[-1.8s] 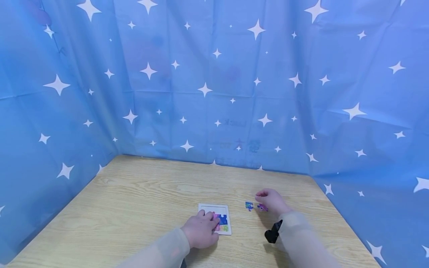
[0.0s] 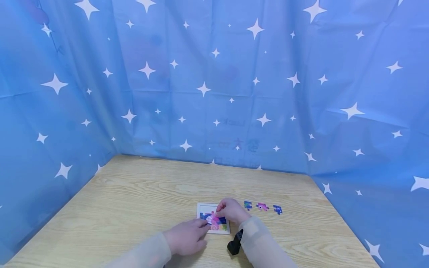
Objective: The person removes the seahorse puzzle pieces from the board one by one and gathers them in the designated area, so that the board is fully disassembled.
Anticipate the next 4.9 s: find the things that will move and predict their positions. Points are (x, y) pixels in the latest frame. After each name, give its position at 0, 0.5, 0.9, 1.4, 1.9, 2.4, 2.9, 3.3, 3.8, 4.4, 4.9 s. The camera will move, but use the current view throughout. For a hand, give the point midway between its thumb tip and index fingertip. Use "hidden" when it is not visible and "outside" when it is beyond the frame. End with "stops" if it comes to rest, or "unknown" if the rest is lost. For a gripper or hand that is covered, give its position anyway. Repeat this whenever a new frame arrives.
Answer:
right hand: (222, 214) (221, 213) (208, 213) (208, 216) (207, 217) (207, 217) (207, 216) (207, 216) (208, 215) (208, 214) (210, 211)

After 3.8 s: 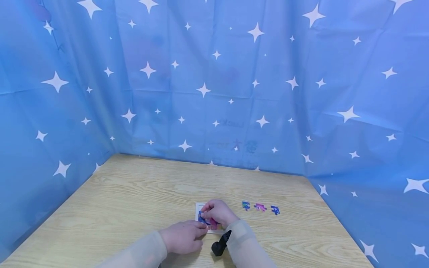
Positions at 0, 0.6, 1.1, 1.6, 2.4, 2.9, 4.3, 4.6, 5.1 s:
blue and white puzzle piece: (202, 217) (202, 216) (204, 215) (209, 212) (244, 213) (249, 217) hidden hidden (250, 218)
right hand: (207, 215) (206, 214) (209, 211) (214, 209) (251, 211) (256, 216) (224, 209) (216, 212) (216, 215)

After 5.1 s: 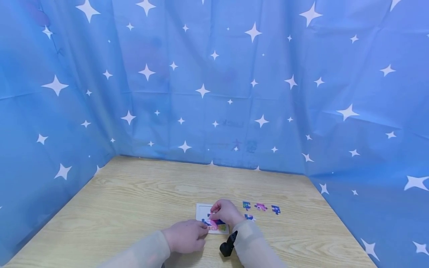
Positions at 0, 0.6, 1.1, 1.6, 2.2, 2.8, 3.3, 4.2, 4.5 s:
pink seahorse body puzzle piece: (212, 219) (212, 219) (212, 219) (212, 218) (212, 217) (212, 218) (213, 217) (223, 213) (234, 214)
right hand: (216, 215) (215, 215) (216, 215) (216, 214) (216, 213) (216, 212) (217, 211) (228, 207) (238, 208)

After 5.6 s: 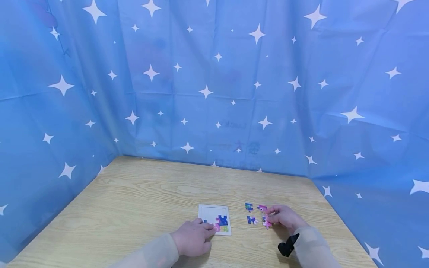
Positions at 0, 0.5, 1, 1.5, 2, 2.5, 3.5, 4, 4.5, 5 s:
left hand: (220, 238) (220, 238) (219, 238) (220, 238) (220, 238) (220, 238) (226, 238) stops
right hand: (272, 217) (272, 218) (272, 219) (265, 212) (243, 209) (227, 214) (225, 218) stops

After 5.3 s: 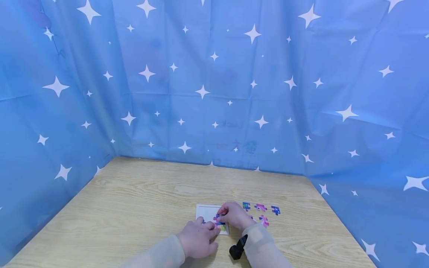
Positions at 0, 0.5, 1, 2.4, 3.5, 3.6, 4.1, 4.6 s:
dark blue puzzle piece with pink tab: (220, 220) (220, 220) (220, 220) (221, 218) (267, 218) (271, 219) (280, 222) (280, 222)
right hand: (223, 218) (223, 218) (224, 218) (226, 214) (272, 216) (276, 216) (284, 220) (284, 220)

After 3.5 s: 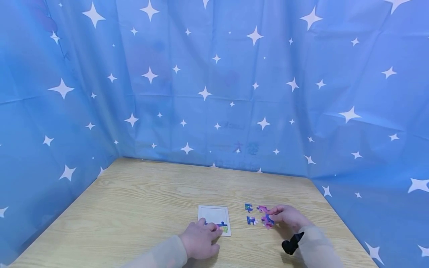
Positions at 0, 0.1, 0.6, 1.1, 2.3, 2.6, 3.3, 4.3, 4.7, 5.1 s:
dark blue puzzle piece with pink tab: (269, 220) (273, 220) (282, 224) stops
left hand: (227, 240) (227, 240) (227, 240) (227, 240) (227, 240) (228, 240) (223, 242) (211, 243) stops
right hand: (275, 217) (278, 218) (287, 222) (287, 222) (249, 211) (230, 218) (228, 223) (225, 220) (211, 222) (210, 225)

